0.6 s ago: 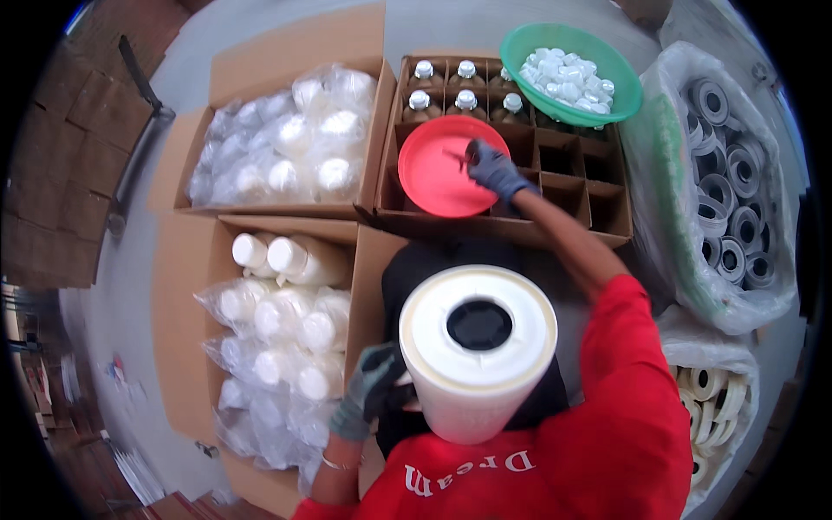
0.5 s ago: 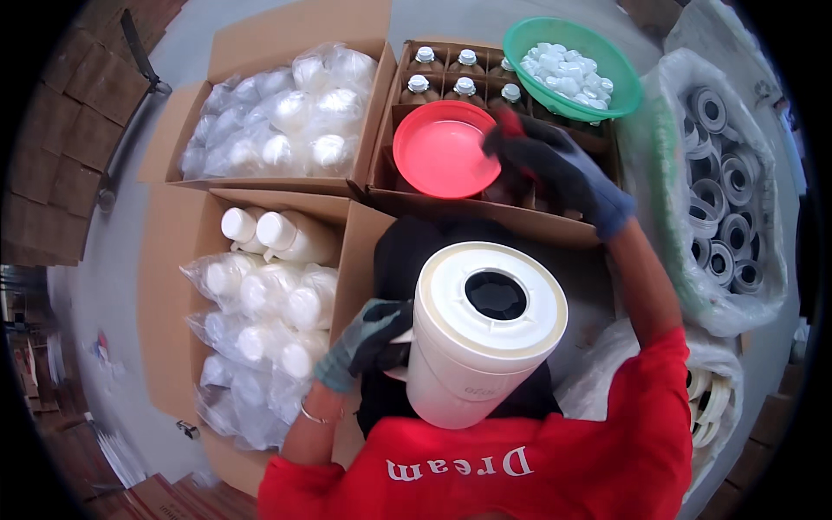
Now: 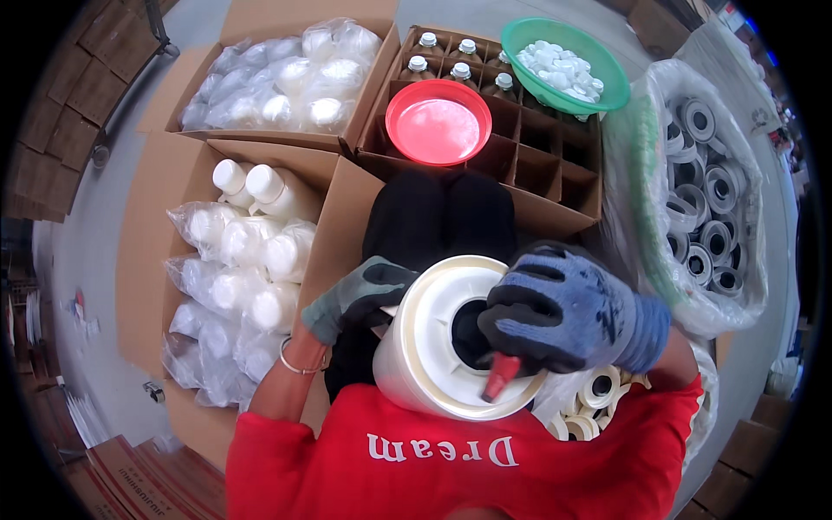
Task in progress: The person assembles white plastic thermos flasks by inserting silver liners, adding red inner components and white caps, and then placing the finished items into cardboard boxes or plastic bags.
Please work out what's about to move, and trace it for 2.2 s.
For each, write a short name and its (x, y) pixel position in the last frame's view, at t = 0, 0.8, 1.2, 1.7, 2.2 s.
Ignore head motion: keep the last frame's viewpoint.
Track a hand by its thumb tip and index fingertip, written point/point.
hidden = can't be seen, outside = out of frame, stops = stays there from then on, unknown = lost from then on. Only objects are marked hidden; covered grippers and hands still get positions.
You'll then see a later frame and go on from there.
white plastic thermos flask: (439, 343) (443, 287) (457, 299) (455, 296) (452, 257)
red pronged key tool: (502, 369) (477, 115) (454, 136) stops
left hand: (404, 288)/(415, 278) (412, 355)/(461, 312) (411, 356)/(458, 328) (437, 221)/(454, 189) (445, 192)/(467, 179)
right hand: (518, 359)/(479, 329) (469, 116)/(468, 115) (613, 148)/(621, 138) (665, 226)/(686, 223) (546, 134)/(551, 119)

